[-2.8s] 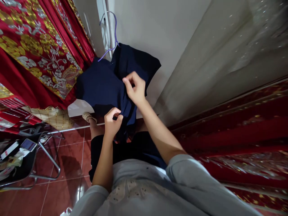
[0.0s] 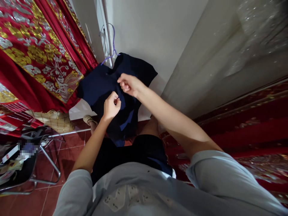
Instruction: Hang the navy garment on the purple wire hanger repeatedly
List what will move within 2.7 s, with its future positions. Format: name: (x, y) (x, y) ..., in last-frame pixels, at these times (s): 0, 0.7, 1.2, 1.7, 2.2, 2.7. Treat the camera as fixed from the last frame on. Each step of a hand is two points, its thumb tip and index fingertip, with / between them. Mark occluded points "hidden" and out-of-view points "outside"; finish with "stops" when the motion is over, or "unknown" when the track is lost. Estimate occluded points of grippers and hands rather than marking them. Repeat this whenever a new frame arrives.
navy garment: (115, 89) (120, 91) (121, 88) (119, 122) (121, 105) (121, 102)
left hand: (118, 99)/(118, 99) (118, 65)/(114, 69) (89, 96)/(90, 103) (115, 93)/(115, 94) (113, 121)/(110, 123) (93, 98)/(88, 103)
right hand: (117, 79)/(119, 81) (117, 79)/(119, 84) (118, 97)/(120, 100) (114, 114)/(113, 110) (119, 82)/(116, 83) (137, 77)/(140, 78)

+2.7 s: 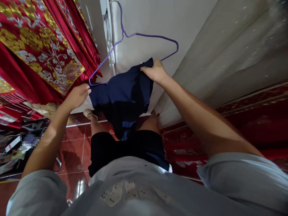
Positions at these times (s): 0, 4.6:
navy garment: (122, 96) (123, 83)
left hand: (93, 91)/(87, 95) (108, 97)/(106, 100)
right hand: (140, 69)/(144, 70) (157, 62)/(155, 66)

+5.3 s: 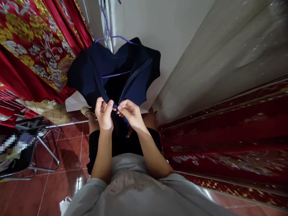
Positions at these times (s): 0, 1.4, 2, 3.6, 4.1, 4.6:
navy garment: (116, 79) (121, 76) (117, 80) (124, 105) (119, 98) (114, 95)
left hand: (115, 100)/(110, 102) (129, 107)/(124, 104) (131, 111)/(135, 113) (116, 85)/(115, 88) (105, 103)/(101, 106) (83, 94)/(86, 95)
right hand: (117, 107)/(120, 107) (129, 104)/(128, 108) (114, 50)/(120, 57) (111, 96)/(112, 91) (120, 70)/(119, 69) (122, 68)/(121, 70)

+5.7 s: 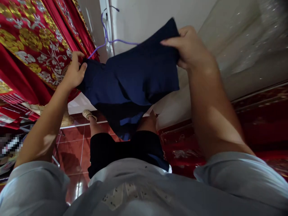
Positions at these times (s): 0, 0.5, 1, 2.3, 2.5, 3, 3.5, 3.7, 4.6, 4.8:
navy garment: (128, 78) (123, 84) (111, 96) (114, 87) (116, 89) (111, 85) (109, 84) (117, 82) (116, 83) (124, 86)
purple wire hanger: (108, 45) (108, 45) (79, 52) (109, 42) (118, 51) stops
left hand: (90, 63)/(86, 62) (94, 58)/(88, 68) unknown

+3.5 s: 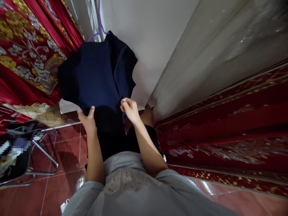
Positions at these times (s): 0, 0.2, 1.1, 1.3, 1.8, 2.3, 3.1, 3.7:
navy garment: (99, 78) (107, 76) (106, 77) (114, 80) (110, 79) (118, 75) (111, 99) (112, 95)
left hand: (95, 105)/(82, 101) (105, 107)/(98, 101) (123, 105)/(124, 105) (107, 61)/(108, 50) (97, 42)/(99, 48) (83, 90)/(84, 93) (109, 96)/(110, 97) (83, 97)/(79, 103)
right hand: (121, 102)/(122, 106) (118, 106)/(118, 110) (109, 37)/(109, 42) (113, 42)/(112, 53) (106, 71)/(113, 73) (116, 89)/(118, 90) (109, 70)/(116, 73) unknown

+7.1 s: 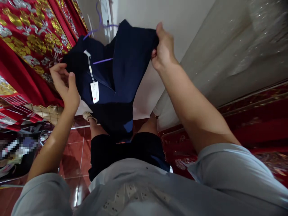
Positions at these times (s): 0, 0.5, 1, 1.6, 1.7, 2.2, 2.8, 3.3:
navy garment: (115, 78) (123, 87) (120, 88) (116, 85) (117, 84) (125, 81) (121, 83) (119, 84)
purple wire hanger: (102, 32) (114, 55) stops
left hand: (73, 72)/(65, 67) (119, 99)/(115, 96) (103, 97)/(102, 105) (121, 110)/(117, 111) (122, 110)/(119, 112) (131, 119)/(131, 120) (127, 115)/(128, 113) (127, 115)/(127, 115)
right hand: (159, 19)/(153, 35) (172, 46)/(160, 63) (151, 72)/(158, 65) (125, 113)/(131, 122) (125, 113)/(132, 123) (128, 112)/(131, 124) (129, 112)/(129, 113) (131, 102)/(130, 104)

